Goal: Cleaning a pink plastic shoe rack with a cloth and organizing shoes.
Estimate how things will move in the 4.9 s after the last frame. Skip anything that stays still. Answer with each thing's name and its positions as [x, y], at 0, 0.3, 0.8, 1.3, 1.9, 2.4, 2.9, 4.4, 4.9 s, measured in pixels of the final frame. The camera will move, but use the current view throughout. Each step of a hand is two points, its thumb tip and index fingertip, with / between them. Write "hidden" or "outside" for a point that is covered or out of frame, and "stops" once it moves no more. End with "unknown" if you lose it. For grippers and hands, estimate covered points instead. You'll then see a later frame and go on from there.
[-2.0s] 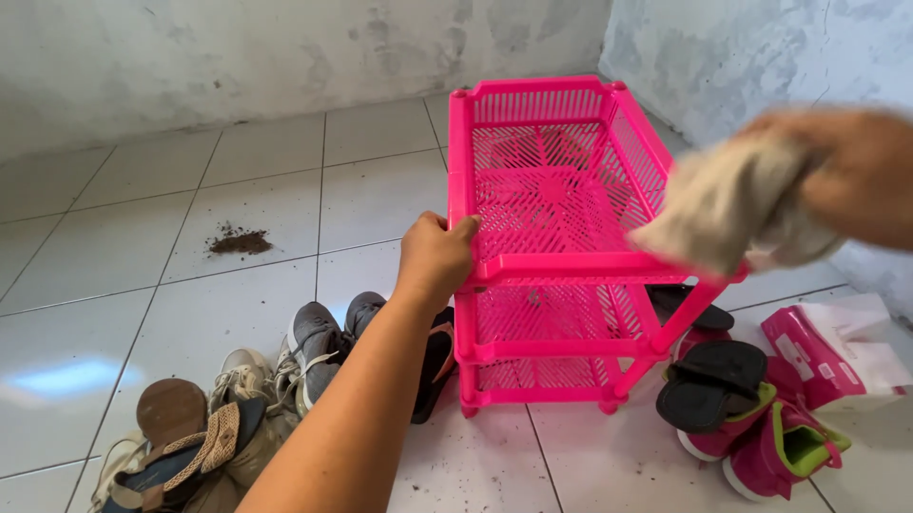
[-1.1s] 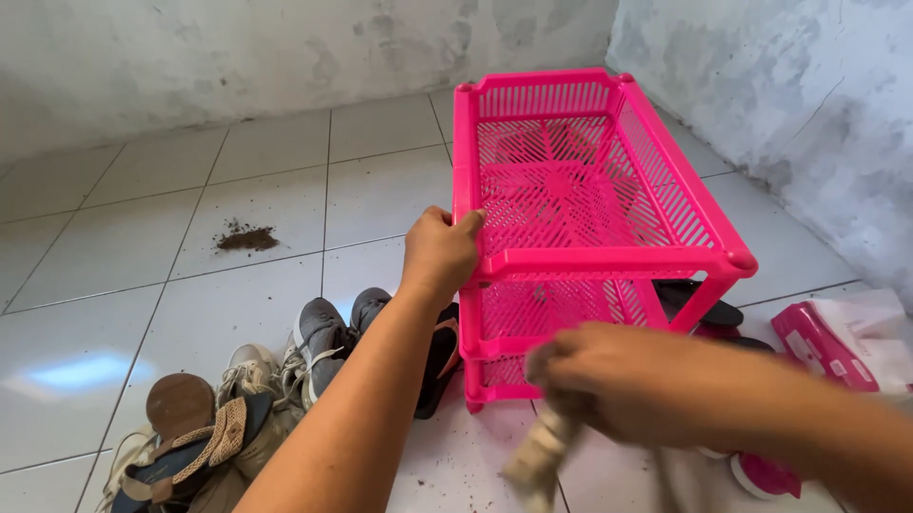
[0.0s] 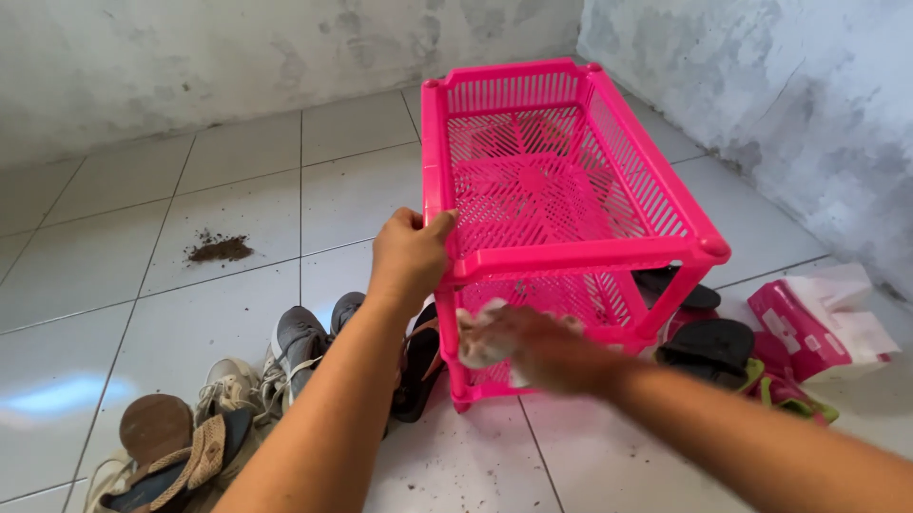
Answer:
pink plastic shoe rack: [545, 225] [542, 222] [544, 230] [557, 210] [585, 226] [599, 227] [588, 210] [540, 215] [545, 219]
beige cleaning cloth: [488, 335] [584, 317] [542, 316] [559, 306] [753, 273] [797, 283] [787, 257] [612, 256] [473, 316]
black flip-flop with pinkish strap: [418, 365] [418, 365] [418, 365] [418, 365] [418, 365] [434, 352] [386, 351] stops
left hand: [450, 212]/[434, 234] [450, 211]/[435, 234] [452, 215]/[435, 235] [479, 231]/[456, 231] [420, 237]/[401, 236] [442, 410]/[461, 391] [386, 397]/[392, 374] [398, 188]/[379, 171] [395, 193]/[378, 177]
right hand: [515, 356]/[470, 335] [529, 277]/[517, 267] [523, 322]/[510, 331] [616, 225]/[574, 270] [747, 193]/[740, 207] [769, 222]/[748, 202] [763, 219]/[747, 194] [610, 273]/[584, 245] [429, 309]/[436, 304]

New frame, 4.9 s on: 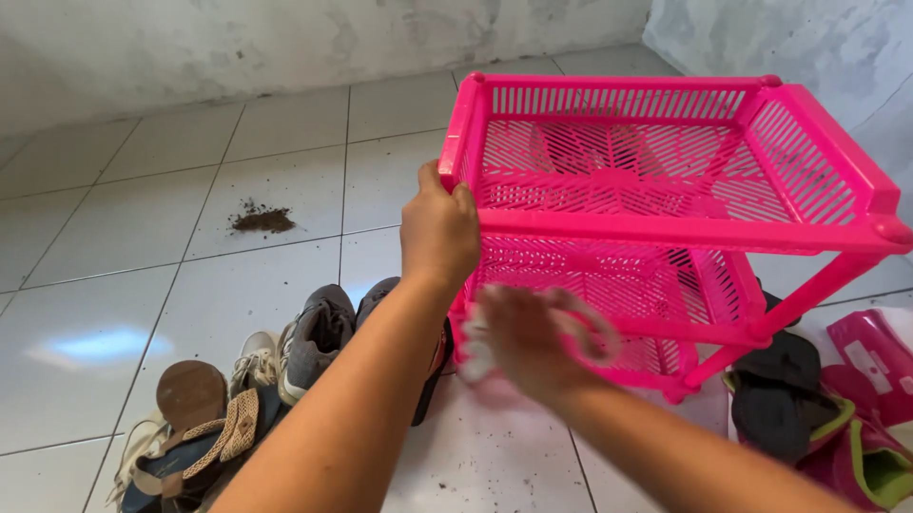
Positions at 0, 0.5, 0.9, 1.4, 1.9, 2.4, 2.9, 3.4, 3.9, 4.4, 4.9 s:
beige cleaning cloth: [528, 328] [568, 275] [492, 264] [570, 286] [506, 276] [668, 230] [554, 292] [508, 389] [562, 368] [479, 348] [640, 366]
right hand: [479, 316]/[486, 310] [521, 285]/[519, 286] [482, 271]/[476, 263] [573, 280]/[562, 280] [506, 266]/[486, 253] [610, 283]/[615, 244] [575, 290]/[590, 284] [508, 402]/[501, 394] [579, 385]/[552, 368] [476, 366]/[477, 335] [652, 392]/[637, 366]

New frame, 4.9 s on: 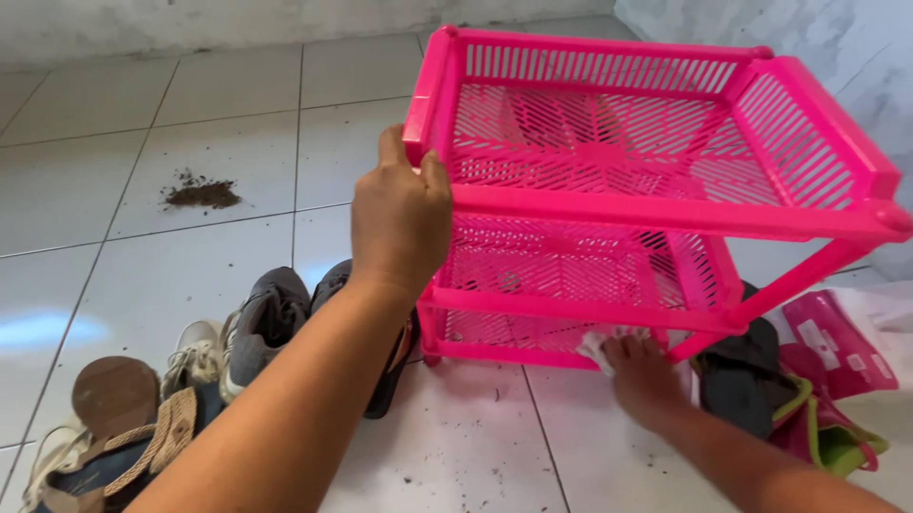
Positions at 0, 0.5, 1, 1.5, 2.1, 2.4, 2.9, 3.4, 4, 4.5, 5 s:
pink plastic shoe rack: [606, 202] [606, 182] [633, 178] [630, 174] [631, 170] [638, 179] [601, 185] [580, 194] [604, 190] [637, 196] [901, 255]
beige cleaning cloth: [599, 346] [605, 309] [522, 321] [504, 328] [604, 303] [487, 327] [477, 333] [448, 346] [453, 350] [596, 345] [507, 338]
left hand: [429, 155]/[404, 131] [427, 157]/[403, 132] [426, 154]/[408, 133] [426, 152]/[405, 128] [432, 159]/[411, 137] [432, 159]/[411, 135] [434, 158]/[408, 133] [433, 159]/[405, 133] [434, 162]/[406, 136] [428, 159]/[401, 132] [388, 132]/[350, 84]
right hand: [610, 372]/[597, 347] [578, 342]/[575, 317] [533, 319]/[521, 313] [526, 325]/[528, 315] [576, 302]/[585, 293] [524, 300]/[516, 303] [480, 314]/[483, 310] [458, 351]/[447, 345] [457, 364]/[445, 343] [588, 371]/[579, 345] [535, 351]/[507, 313]

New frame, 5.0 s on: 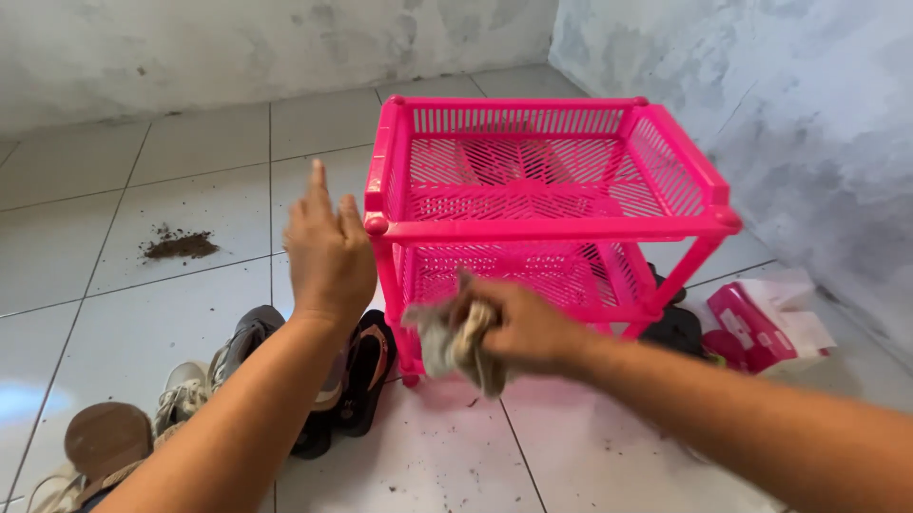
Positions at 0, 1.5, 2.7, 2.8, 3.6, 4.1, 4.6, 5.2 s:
beige cleaning cloth: [456, 339] [504, 352] [428, 326] [436, 327] [432, 289] [419, 319] [454, 308] [465, 311]
grey knit sneaker: [331, 382] [331, 382] [331, 382] [331, 382] [331, 382] [331, 382] [325, 369] [294, 301]
left hand: [353, 198]/[323, 168] [483, 284]/[493, 293] [380, 312]/[359, 293] [375, 323]/[347, 311] [430, 313]/[354, 240] [419, 273]/[433, 269] [347, 352]/[323, 312] [320, 331]/[284, 303]
right hand: [478, 347]/[455, 321] [557, 165]/[542, 189] [519, 281]/[509, 260] [526, 269]/[522, 265] [465, 208]/[441, 223] [443, 340]/[396, 276] [449, 302]/[440, 288] [469, 302]/[451, 264]

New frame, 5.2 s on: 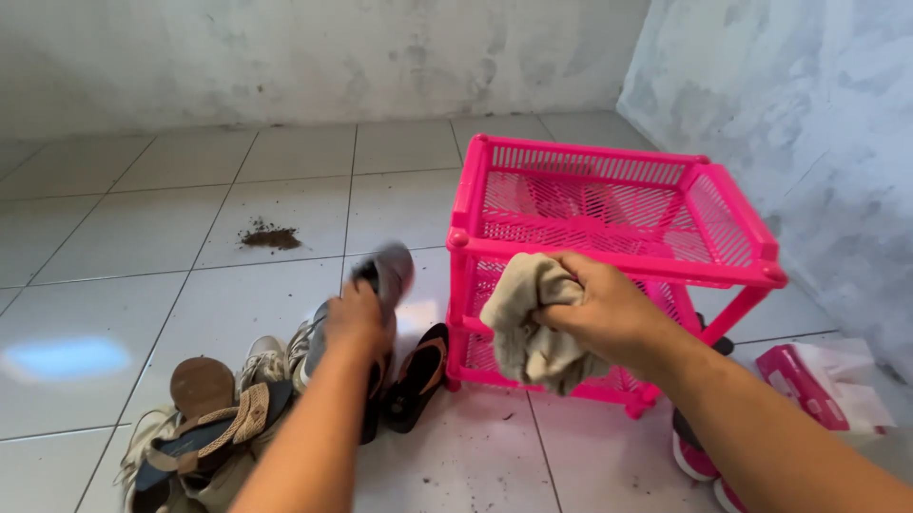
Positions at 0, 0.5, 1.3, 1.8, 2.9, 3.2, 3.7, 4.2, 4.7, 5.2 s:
beige cleaning cloth: [535, 321] [561, 279] [611, 300] [624, 284] [660, 237] [500, 213] [560, 181] [566, 188] [545, 247] [501, 238]
grey knit sneaker: [377, 289] [472, 126] [574, 216] [596, 203] [433, 209] [418, 240] [438, 216] [423, 254] [471, 225] [441, 254]
left hand: [389, 321]/[362, 290] [381, 225]/[388, 190] [489, 199]/[493, 235] [487, 161]/[519, 173] [507, 173]/[525, 178] [532, 265]/[512, 251] [528, 276]/[507, 264] [435, 205]/[458, 198] [400, 204]/[443, 195] [346, 199]/[483, 191]
right hand: [540, 313]/[527, 277] [599, 185]/[522, 254] [640, 193]/[574, 229] [672, 175]/[591, 211] [677, 233]/[652, 202] [603, 214]/[561, 140] [591, 224]/[552, 174] [562, 257]/[551, 175] [553, 284]/[554, 227] [504, 308]/[469, 283]

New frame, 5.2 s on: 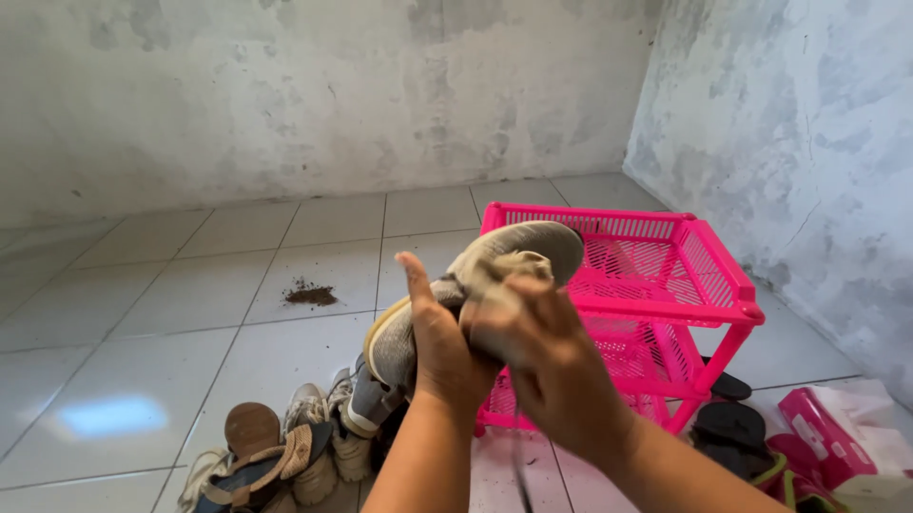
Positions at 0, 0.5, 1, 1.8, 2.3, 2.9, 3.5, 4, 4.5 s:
pink plastic shoe rack: [613, 306] [613, 306] [613, 306] [613, 306] [613, 306] [613, 306] [589, 309] [567, 309] [580, 303]
beige cleaning cloth: [506, 278] [511, 299] [539, 347] [527, 362] [540, 387] [532, 381] [614, 332] [596, 332] [619, 347]
grey knit sneaker: [464, 292] [457, 314] [477, 308] [461, 322] [460, 322] [440, 312] [379, 312] [387, 311] [417, 276]
left hand: [394, 254]/[493, 245] [405, 267]/[500, 264] [435, 258]/[511, 263] [453, 269]/[522, 289] [453, 273]/[507, 296] [402, 256]/[476, 274] [292, 305]/[343, 294] [306, 302]/[352, 291] [333, 258]/[383, 241]
right hand: [511, 329]/[485, 310] [541, 348]/[518, 313] [519, 334]/[520, 322] [506, 332]/[506, 317] [521, 332]/[523, 351] [505, 322]/[501, 321] [636, 281]/[606, 293] [626, 284]/[592, 295] [628, 272]/[599, 315]

